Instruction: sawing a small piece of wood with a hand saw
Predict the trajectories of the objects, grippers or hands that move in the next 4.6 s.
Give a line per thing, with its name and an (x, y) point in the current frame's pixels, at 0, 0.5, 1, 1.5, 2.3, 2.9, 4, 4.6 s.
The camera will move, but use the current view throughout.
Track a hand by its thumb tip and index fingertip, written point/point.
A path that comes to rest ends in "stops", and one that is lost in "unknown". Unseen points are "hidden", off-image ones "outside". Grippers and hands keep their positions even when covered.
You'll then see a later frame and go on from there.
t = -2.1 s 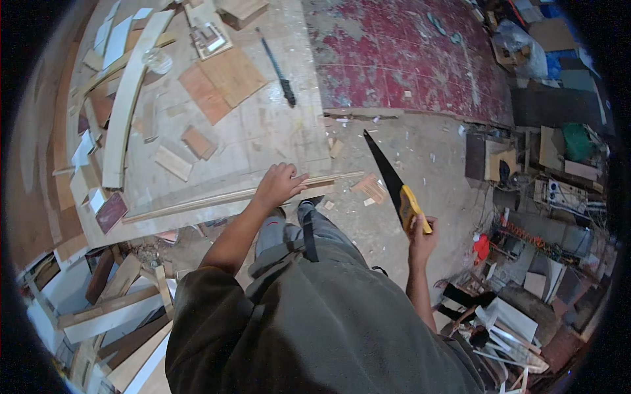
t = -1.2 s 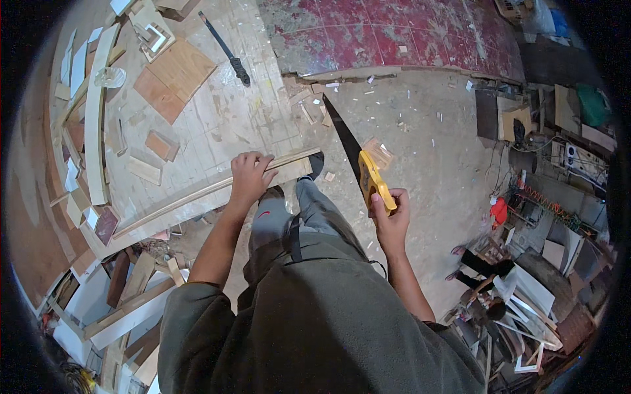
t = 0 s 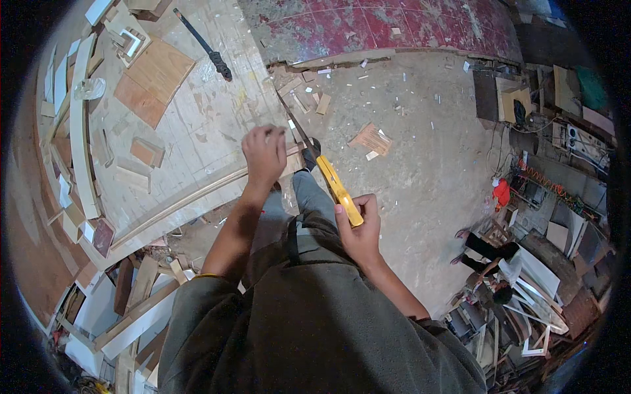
hand saw with yellow handle: (318, 160) (314, 167) (315, 167) (312, 166) (314, 163) (314, 160) (343, 205) (314, 154)
left hand: (289, 142)/(288, 133) (283, 118)/(271, 108) (287, 121)/(273, 108) (286, 120)/(273, 108) (283, 121)/(272, 108) (276, 128)/(273, 109) stops
right hand: (336, 204)/(351, 205) (327, 214)/(343, 213) (326, 218)/(343, 213) (320, 217)/(339, 214) (325, 208)/(335, 180) (326, 204)/(336, 176) (368, 255)/(376, 228) (330, 194)/(339, 170)

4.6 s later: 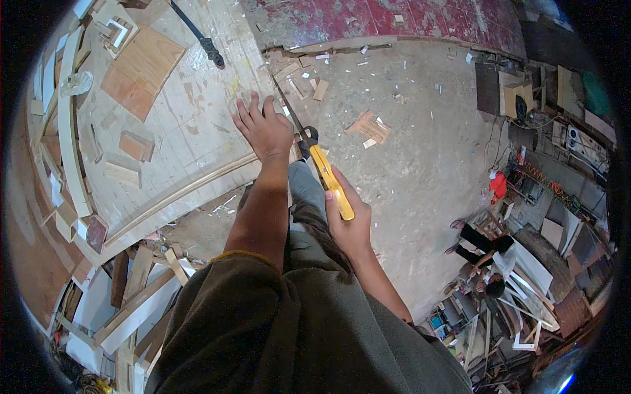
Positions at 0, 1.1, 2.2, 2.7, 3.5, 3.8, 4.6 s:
hand saw with yellow handle: (313, 149) (324, 186) (316, 163) (315, 152) (319, 162) (320, 169) (313, 160)
right hand: (329, 192)/(338, 166) (339, 235)/(348, 207) (327, 214)/(340, 184) (328, 200)/(337, 168) (337, 214)/(346, 179) (342, 224)/(351, 190) (335, 217)/(344, 186)

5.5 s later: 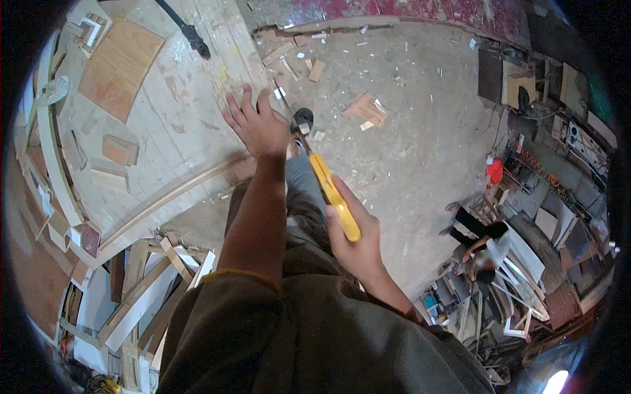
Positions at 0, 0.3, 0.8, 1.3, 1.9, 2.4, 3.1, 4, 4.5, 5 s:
hand saw with yellow handle: (313, 157) (315, 152) (312, 148) (310, 145) (327, 174) (317, 160) (324, 185) (335, 209) (339, 210) (319, 168)
right hand: (336, 214)/(345, 180) (337, 206)/(344, 173) (334, 208)/(344, 174) (338, 212)/(347, 181) (352, 228)/(358, 195) (334, 214)/(344, 180) (337, 238)/(346, 206) (347, 263)/(357, 234) (352, 260)/(361, 231) (334, 220)/(343, 191)

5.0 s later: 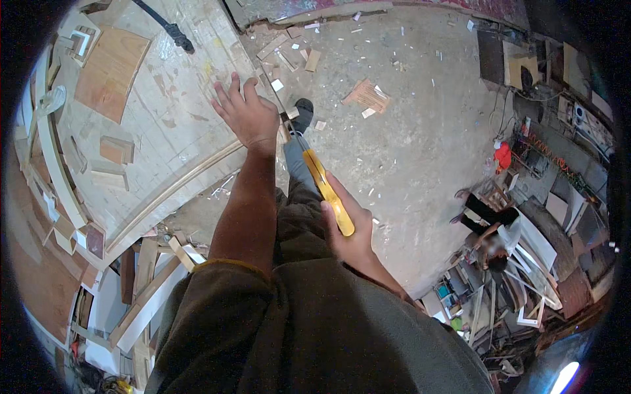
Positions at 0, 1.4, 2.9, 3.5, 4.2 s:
hand saw with yellow handle: (306, 153) (309, 141) (305, 143) (303, 150) (298, 140)
long thin wooden strip: (189, 176) (190, 176) (189, 176) (170, 179) (170, 179)
left hand: (254, 97)/(254, 79) (256, 96)/(256, 78) (251, 100)/(252, 82) (296, 56)/(296, 53) (318, 127)/(331, 123)
right hand: (325, 207)/(332, 174) (338, 190)/(346, 153) (330, 196)/(337, 160) (328, 227)/(333, 182) (321, 243)/(326, 183)

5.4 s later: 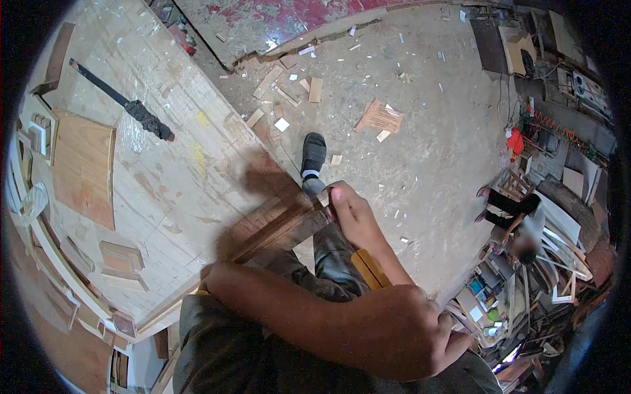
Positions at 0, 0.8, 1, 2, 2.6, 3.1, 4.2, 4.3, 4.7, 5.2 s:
hand saw with yellow handle: (354, 252) (342, 224) (350, 247) (348, 236) (360, 260) (352, 255) (354, 258) (353, 259) (351, 254) (358, 258)
left hand: (437, 346)/(439, 325) (448, 335)/(443, 316) (448, 351)/(443, 331) (435, 331)/(452, 316) (447, 349)/(450, 333) (436, 349)/(443, 332) (427, 352)/(423, 343) (428, 352)/(424, 343) (437, 353)/(452, 333) (435, 359)/(456, 341)

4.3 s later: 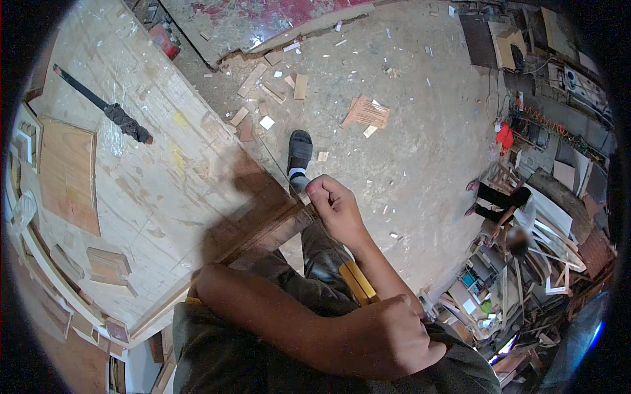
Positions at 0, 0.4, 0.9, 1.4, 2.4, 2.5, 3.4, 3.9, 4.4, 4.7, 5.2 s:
hand saw with yellow handle: (340, 259) (338, 254) (345, 259) (336, 265) (335, 258) (336, 257) (326, 250) (321, 246) stops
long thin wooden strip: (228, 256) (225, 258) (225, 256) (229, 254) (228, 253) (228, 254) (231, 254) (235, 244) stops
left hand: (419, 355)/(415, 346) (428, 356)/(444, 335) (426, 362)/(448, 344) (403, 364)/(398, 356) (403, 364)/(395, 357) (406, 361)/(399, 353) unknown
right hand: (309, 188)/(307, 193) (310, 188)/(307, 195) (310, 187)/(309, 194) (309, 189)/(307, 194) (309, 191)/(310, 198) (310, 192)/(312, 199) (314, 202)/(315, 203) (313, 205)/(311, 200) stops

